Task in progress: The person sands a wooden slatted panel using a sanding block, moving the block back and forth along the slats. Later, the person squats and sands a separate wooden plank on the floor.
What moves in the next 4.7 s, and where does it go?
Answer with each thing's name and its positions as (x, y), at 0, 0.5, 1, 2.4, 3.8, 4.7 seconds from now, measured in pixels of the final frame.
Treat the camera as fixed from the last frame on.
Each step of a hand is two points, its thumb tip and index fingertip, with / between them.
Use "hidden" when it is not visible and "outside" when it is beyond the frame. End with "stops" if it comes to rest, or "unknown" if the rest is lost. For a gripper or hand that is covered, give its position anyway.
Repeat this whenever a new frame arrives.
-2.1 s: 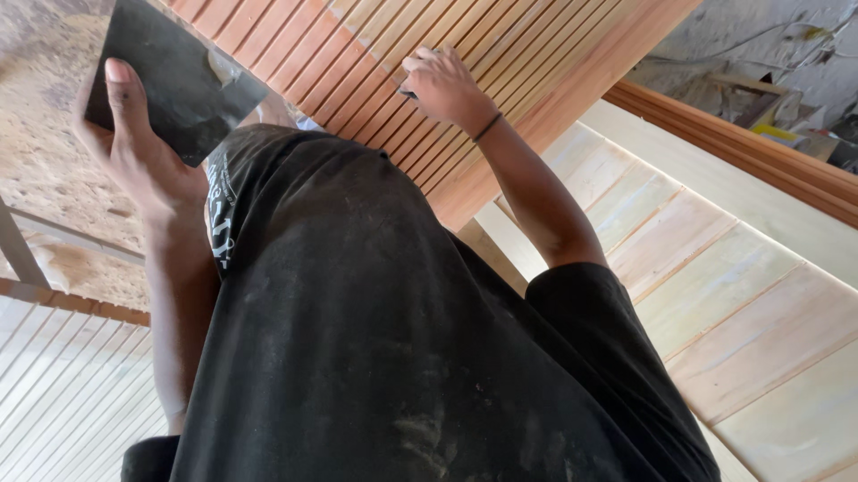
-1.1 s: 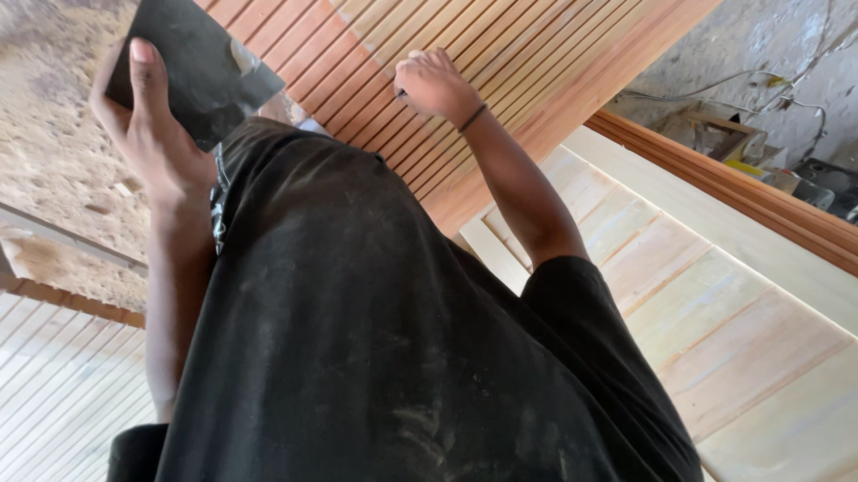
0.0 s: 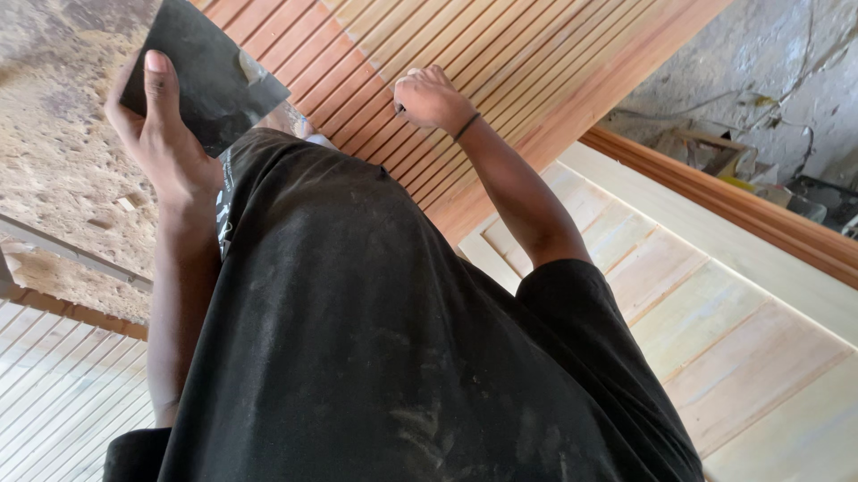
large dark metal scraper with putty: (202, 78) (272, 42) (453, 99) outside outside outside
small metal scraper with black grip: (401, 107) (483, 76) (529, 176) (431, 134) (383, 92) (377, 108)
left hand: (180, 85)/(163, 49) (218, 18)/(217, 8) (422, 66)/(428, 66) outside outside outside
right hand: (411, 111)/(415, 112) (491, 91)/(488, 57) (514, 189)/(521, 167) (436, 137)/(429, 127) (380, 93)/(376, 93) (381, 101)/(374, 107)

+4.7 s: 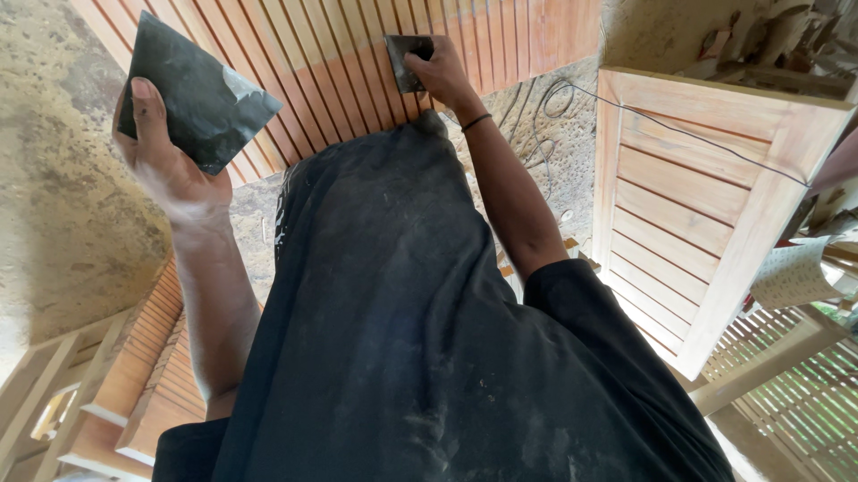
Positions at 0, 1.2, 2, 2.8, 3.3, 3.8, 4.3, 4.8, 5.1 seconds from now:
large dark metal scraper with putty: (194, 94) (195, 92) (205, 96) (342, 44) (311, 73) (244, 99) (191, 116) (128, 110) (131, 93)
small metal scraper with black grip: (409, 62) (399, 62) (412, 55) (403, 56) (394, 58) (388, 65) (375, 66) (372, 73) (387, 66)
left hand: (182, 115)/(143, 81) (136, 91)/(172, 91) (149, 83)/(161, 63) (330, 73)/(312, 8) (296, 99)/(273, 48) (235, 120)/(191, 94) (167, 139)/(164, 105) (129, 122)/(62, 95) (65, 88)/(107, 87)
right hand: (405, 54)/(407, 62) (395, 56)/(393, 59) (412, 46)/(413, 47) (407, 48)/(402, 41) (399, 50)/(395, 43) (385, 56)/(384, 51) (374, 62)/(374, 64) (369, 64)/(369, 73) (380, 56)/(381, 62)

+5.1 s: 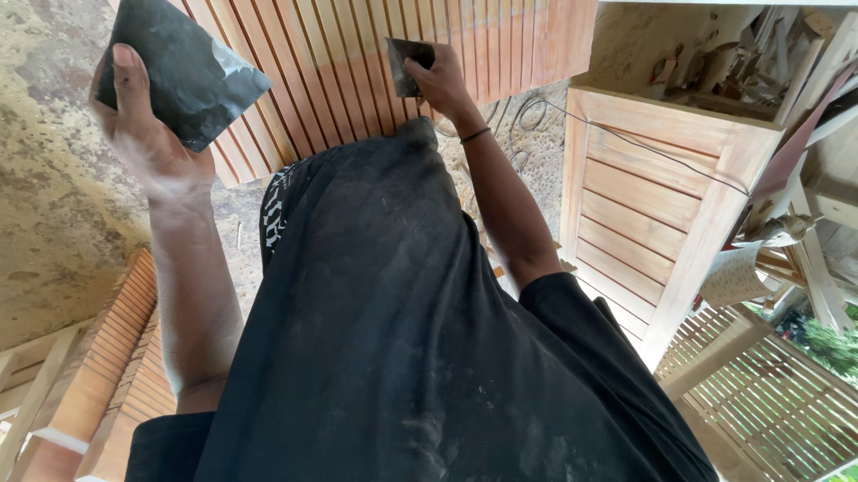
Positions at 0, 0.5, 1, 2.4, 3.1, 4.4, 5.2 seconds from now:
large dark metal scraper with putty: (180, 71) (190, 78) (186, 72) (294, 56) (249, 62) (205, 86) (212, 89)
small metal scraper with black grip: (408, 66) (395, 68) (399, 62) (417, 81) (385, 73) (379, 68) (387, 71)
left hand: (115, 59)/(153, 62) (129, 68)/(169, 64) (161, 79)/(121, 42) (234, 33)/(262, 19) (192, 36)/(219, 69) (145, 84)/(144, 85) (154, 80)/(157, 87)
right hand: (402, 55)/(401, 61) (395, 60)/(393, 65) (401, 56)/(400, 61) (430, 100)/(402, 78) (394, 109)/(363, 95) (375, 67)/(378, 72) (387, 66)/(394, 78)

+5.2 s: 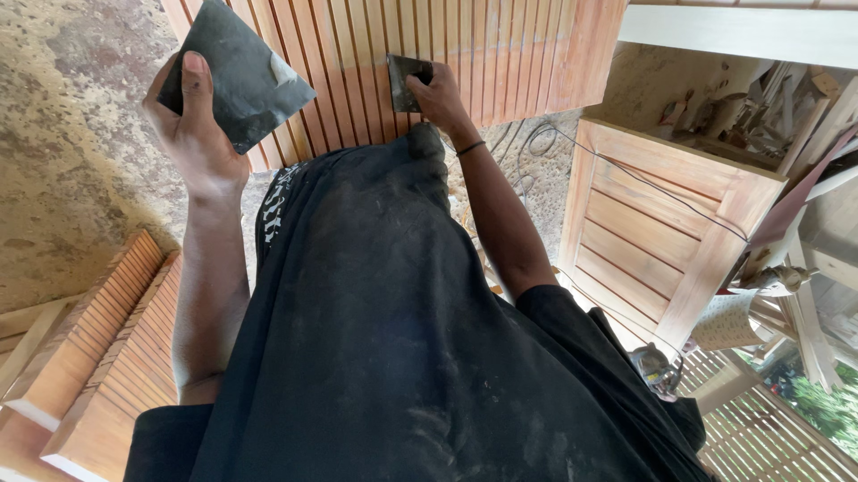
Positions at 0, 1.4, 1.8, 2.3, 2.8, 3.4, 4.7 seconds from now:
large dark metal scraper with putty: (239, 78) (236, 77) (253, 71) (256, 80) (329, 33) (296, 57) (215, 77)
small metal scraper with black grip: (408, 82) (383, 77) (396, 83) (387, 87) (432, 87) (431, 86) (378, 85)
left hand: (185, 62)/(187, 70) (186, 71)/(188, 66) (214, 67)/(205, 52) (209, 53)/(215, 47) (276, 2)/outside (255, 26)/(268, 79) (154, 73)/(156, 72)
right hand: (408, 77)/(413, 89) (382, 79)/(386, 84) (395, 80)/(396, 86) (391, 78)/(387, 74) (433, 98)/(415, 65) (425, 121)/(402, 94) (377, 79)/(380, 89)

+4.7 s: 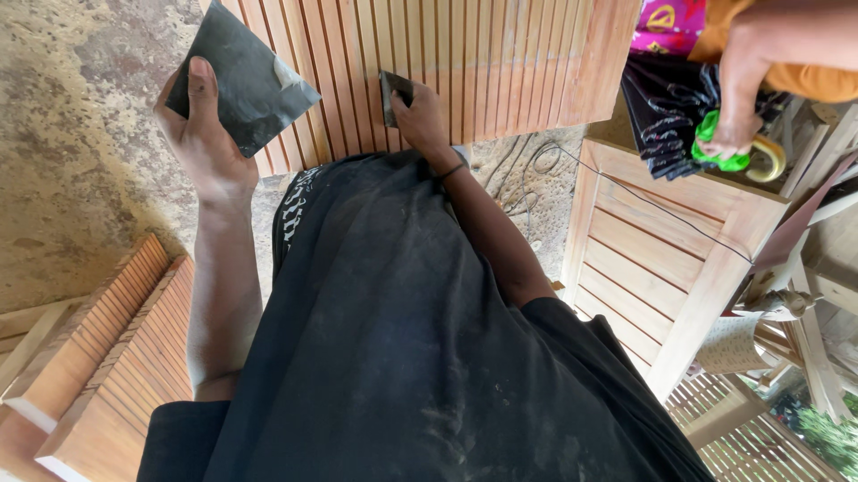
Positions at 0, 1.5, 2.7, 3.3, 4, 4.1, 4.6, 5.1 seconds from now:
large dark metal scraper with putty: (245, 80) (236, 80) (233, 79) (242, 77) (271, 66) (251, 60) (268, 67) (222, 60)
small metal scraper with black grip: (394, 96) (385, 99) (384, 97) (378, 97) (378, 86) (376, 86) (371, 88) (379, 98)
left hand: (191, 73)/(191, 74) (189, 72)/(185, 65) (182, 63)/(179, 64) (193, 60)/(190, 58) (217, 41)/(246, 37) (199, 39)/(227, 36) (234, 38)/(251, 86) (156, 35)/(159, 34)
right hand: (394, 91)/(396, 101) (384, 95)/(390, 105) (384, 92)/(389, 103) (377, 88)/(383, 102) (388, 105)/(360, 74) (392, 113)/(360, 81) (375, 129)/(350, 98) (379, 90)/(382, 102)

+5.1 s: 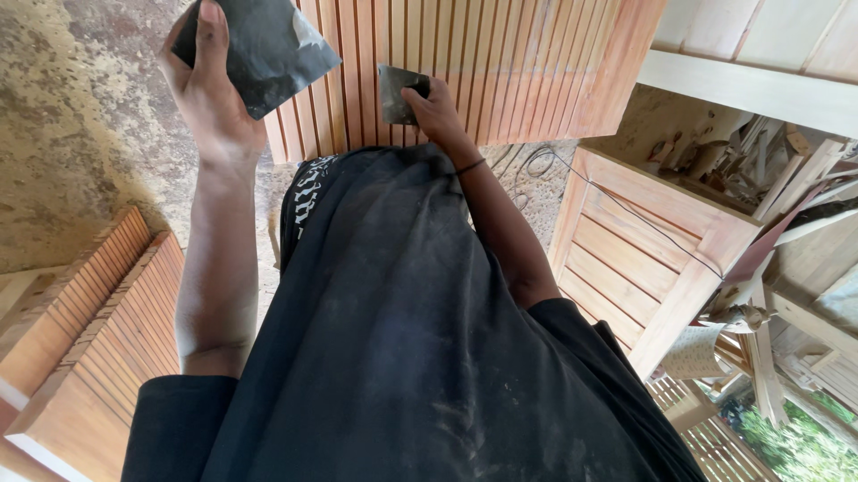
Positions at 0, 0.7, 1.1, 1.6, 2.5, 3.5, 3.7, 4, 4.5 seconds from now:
large dark metal scraper with putty: (260, 47) (269, 62) (270, 62) (266, 63) (262, 61) (263, 31) (295, 26) (341, 17) (279, 48)
small metal scraper with black grip: (401, 95) (387, 94) (394, 95) (389, 93) (367, 91) (386, 70) (425, 48) (442, 62) (430, 76)
left hand: (200, 17)/(196, 14) (220, 44)/(214, 35) (218, 38)/(212, 32) (218, 40)/(217, 32) (211, 39)/(209, 32) (207, 13)/outside (247, 1)/outside outside (238, 22)/(257, 31)
right hand: (402, 87)/(403, 99) (384, 92)/(387, 96) (394, 93)/(394, 100) (391, 92)/(394, 99) (365, 93)/(370, 97) (394, 73)/(387, 82) (437, 65)/(423, 25) (451, 92)/(429, 56) (419, 118)/(400, 91)

